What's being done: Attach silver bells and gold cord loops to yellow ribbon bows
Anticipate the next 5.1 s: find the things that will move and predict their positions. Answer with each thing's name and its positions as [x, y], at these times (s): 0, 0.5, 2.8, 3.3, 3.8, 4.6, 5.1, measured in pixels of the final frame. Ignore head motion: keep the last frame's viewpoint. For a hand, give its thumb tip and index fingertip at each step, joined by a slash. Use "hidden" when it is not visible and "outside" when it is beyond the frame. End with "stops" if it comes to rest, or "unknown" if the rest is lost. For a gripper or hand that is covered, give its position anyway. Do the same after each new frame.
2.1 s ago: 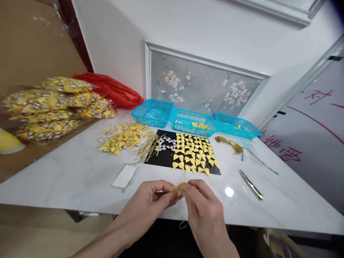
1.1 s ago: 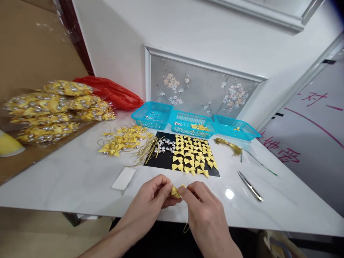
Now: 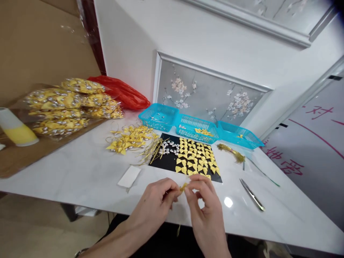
yellow ribbon bow with bell and gold cord loop: [183, 188] [177, 187] [178, 195] [185, 202] [185, 199] [197, 195] [188, 186]
metal thread snips: [253, 196] [253, 196] [253, 196] [253, 196] [253, 196] [257, 185] [203, 199]
left hand: [180, 189]/[178, 201] [175, 183]/[171, 193] [179, 194]/[177, 202] [178, 201]/[187, 202] [181, 200]/[191, 202] [195, 194]/[195, 196] [182, 188]/[186, 190]
right hand: [191, 188]/[187, 194] [245, 182]/[249, 184] unknown

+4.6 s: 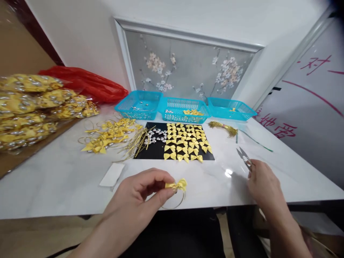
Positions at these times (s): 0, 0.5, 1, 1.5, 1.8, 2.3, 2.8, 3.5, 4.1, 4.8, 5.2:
yellow ribbon bow with bell and gold cord loop: [177, 186] [166, 179] [168, 181] [169, 181] [168, 180] [167, 182] [173, 184] [171, 179] [172, 180] [170, 178] [176, 182]
metal thread snips: [245, 159] [174, 195] [175, 193] [177, 197] [181, 189] [230, 162] [237, 166] [184, 189] [181, 185] [229, 155] [232, 160]
left hand: [174, 186]/[175, 187] [160, 182]/[163, 184] [161, 185]/[165, 186] [162, 186]/[168, 187] [165, 184]/[165, 185] [167, 178]/[166, 176] [173, 185]/[172, 178] [169, 184]/[170, 182] [170, 188]/[170, 185] [170, 179]/[168, 175] [175, 177]/[174, 176]
right hand: [251, 169]/[244, 163] [181, 205]/[174, 205] [185, 202]/[175, 203] [186, 193]/[178, 210] [191, 191]/[180, 201] [232, 165]/[231, 162] [238, 166]/[239, 166] [192, 192]/[180, 186] [187, 187]/[178, 183] [237, 164]/[232, 156] [220, 166]/[214, 157]

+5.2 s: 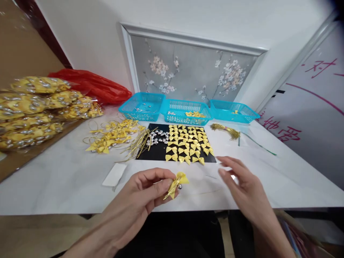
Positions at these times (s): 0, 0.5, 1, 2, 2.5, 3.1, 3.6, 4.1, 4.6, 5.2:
yellow ribbon bow with bell and gold cord loop: [177, 183] [172, 184] [174, 184] [172, 192] [170, 193] [172, 189] [166, 189] [133, 188] [63, 171] [93, 141]
metal thread snips: [236, 163] [241, 170] stops
left hand: [177, 178]/[176, 177] [172, 187]/[172, 174] [169, 187]/[174, 187] [173, 188]/[177, 187] [170, 191]/[169, 193] [171, 190]/[169, 174] [163, 184]/[162, 173] [129, 185]/[131, 173] [39, 197]/[45, 185] [65, 202]/[69, 189]
right hand: [221, 168]/[215, 159] [191, 184]/[179, 191] [185, 185]/[177, 190] [177, 193]/[170, 189] [184, 195]/[170, 205] [183, 192]/[175, 190] [174, 193]/[169, 177] [141, 197]/[125, 185] [61, 159]/[66, 166] [87, 135]/[91, 130]

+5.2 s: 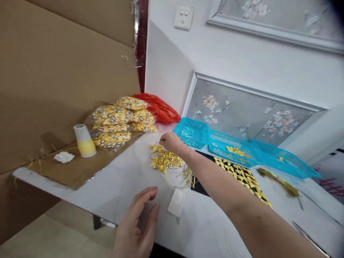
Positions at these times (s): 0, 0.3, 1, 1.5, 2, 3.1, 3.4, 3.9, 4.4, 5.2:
sewing needle with thin thread: hidden hidden [271, 250] [264, 241] [275, 235] [266, 246] outside outside outside outside
left hand: [154, 205]/[157, 193] [181, 203]/[182, 194] [231, 214]/[238, 219] [189, 209]/[187, 193] [189, 215]/[186, 195] [258, 238]/outside [280, 247]/outside outside outside [265, 240]/[245, 236]
right hand: [157, 142]/[158, 139] [173, 143]/[173, 138] [302, 252]/[291, 246] [272, 240]/[269, 253] [280, 234]/[285, 256] [276, 247]/[272, 257] outside outside outside outside

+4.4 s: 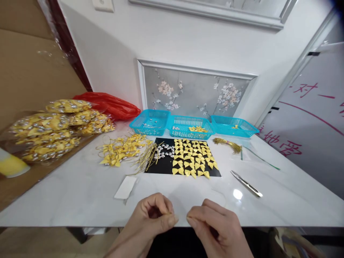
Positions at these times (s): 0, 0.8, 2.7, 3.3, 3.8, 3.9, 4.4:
plain yellow ribbon bow: [204, 173] [204, 173] [204, 173] [207, 173] [198, 195] [197, 196] [193, 196]
sewing needle with thin thread: [183, 218] [222, 199] hidden hidden hidden hidden hidden
left hand: [181, 217]/[165, 221] [165, 204]/[154, 206] [178, 190]/[178, 185] [177, 196]/[179, 193] [192, 186]/[191, 187] [193, 188]/[192, 190] [190, 192]/[188, 190]
right hand: [192, 217]/[187, 230] [229, 207]/[227, 215] [292, 186]/[292, 184] [210, 172]/[210, 176] [205, 194]/[208, 201] [203, 194]/[206, 202] [196, 195]/[194, 205]

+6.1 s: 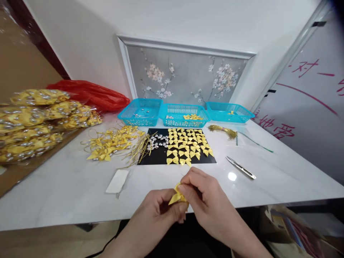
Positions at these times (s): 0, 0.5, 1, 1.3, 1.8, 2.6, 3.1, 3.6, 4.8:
plain yellow ribbon bow: [178, 196] [179, 199] [176, 194] [175, 194] [174, 193] [170, 199] [172, 212] [171, 199] [170, 189]
left hand: [189, 203]/[185, 216] [185, 195]/[180, 203] [178, 189]/[173, 196] [179, 194]/[178, 193] [174, 188]/[170, 191] [176, 191]/[173, 194] [178, 200]/[178, 187] [174, 191]/[172, 190] [171, 194]/[168, 188]
right hand: [183, 183]/[185, 198] [181, 188]/[180, 201] [181, 194]/[181, 207] [180, 193]/[182, 205] [174, 195]/[181, 209] [185, 190]/[181, 200] [176, 195]/[173, 209] [192, 195]/[185, 183] [187, 197]/[174, 192]

